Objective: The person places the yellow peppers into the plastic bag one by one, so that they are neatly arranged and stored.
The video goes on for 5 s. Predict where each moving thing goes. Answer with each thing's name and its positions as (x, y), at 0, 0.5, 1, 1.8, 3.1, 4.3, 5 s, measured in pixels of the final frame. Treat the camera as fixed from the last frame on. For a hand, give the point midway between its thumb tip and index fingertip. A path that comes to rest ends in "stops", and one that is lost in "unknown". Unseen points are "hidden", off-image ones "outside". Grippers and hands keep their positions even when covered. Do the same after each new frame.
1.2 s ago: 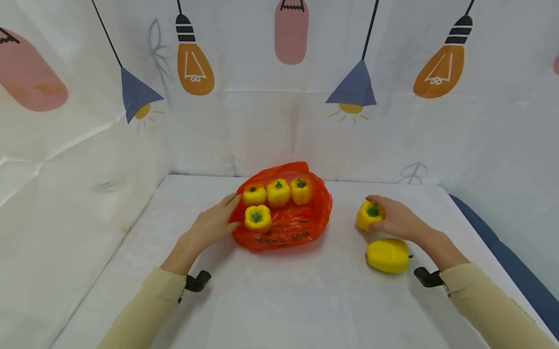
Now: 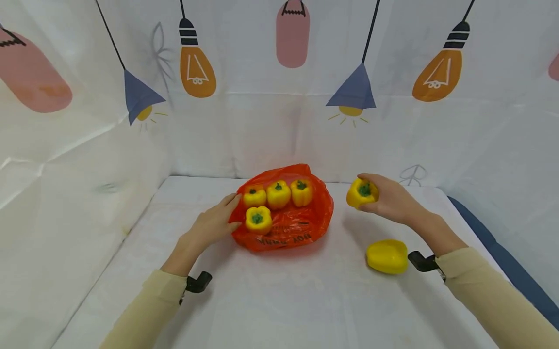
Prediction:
yellow bell pepper: (362, 194) (355, 186) (343, 181) (319, 180) (289, 208) (283, 217) (284, 217)
right hand: (362, 192) (355, 185) (342, 180) (315, 180) (286, 208) (279, 217) (281, 217)

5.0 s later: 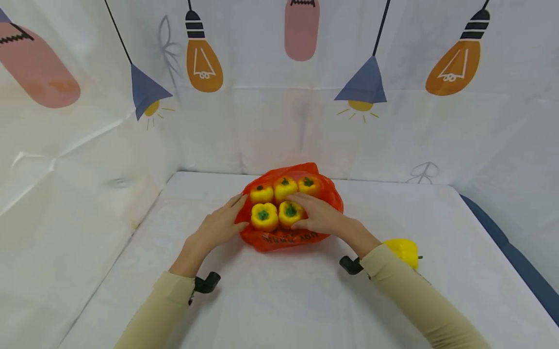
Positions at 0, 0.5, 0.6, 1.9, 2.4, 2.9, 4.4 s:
right hand: (288, 214) (296, 211) (299, 209) (348, 199) (363, 207) (375, 222) (396, 254)

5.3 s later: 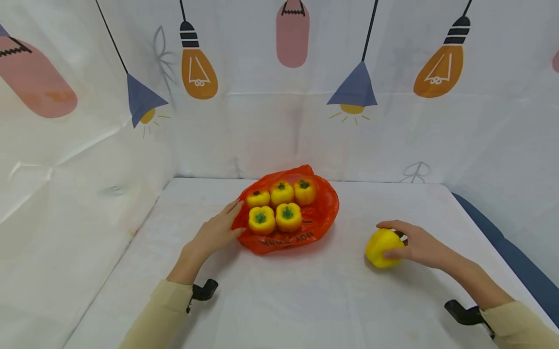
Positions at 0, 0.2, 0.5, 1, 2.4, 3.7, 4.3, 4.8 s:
yellow bell pepper: (384, 248) (382, 245) (376, 240) (369, 228) (345, 193) (316, 202) (313, 206) (311, 207)
right hand: (384, 242) (381, 241) (374, 237) (366, 225) (341, 190) (310, 204) (307, 207) (307, 210)

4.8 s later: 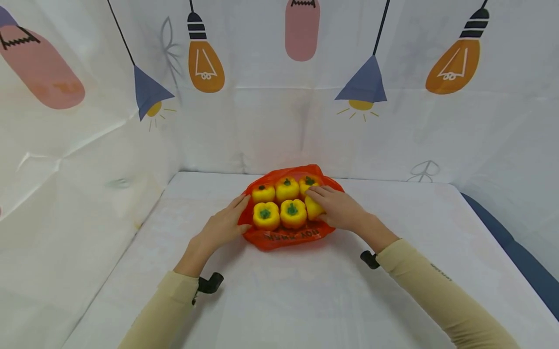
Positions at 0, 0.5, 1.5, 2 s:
right hand: (312, 207) (311, 208) (324, 205) (341, 202)

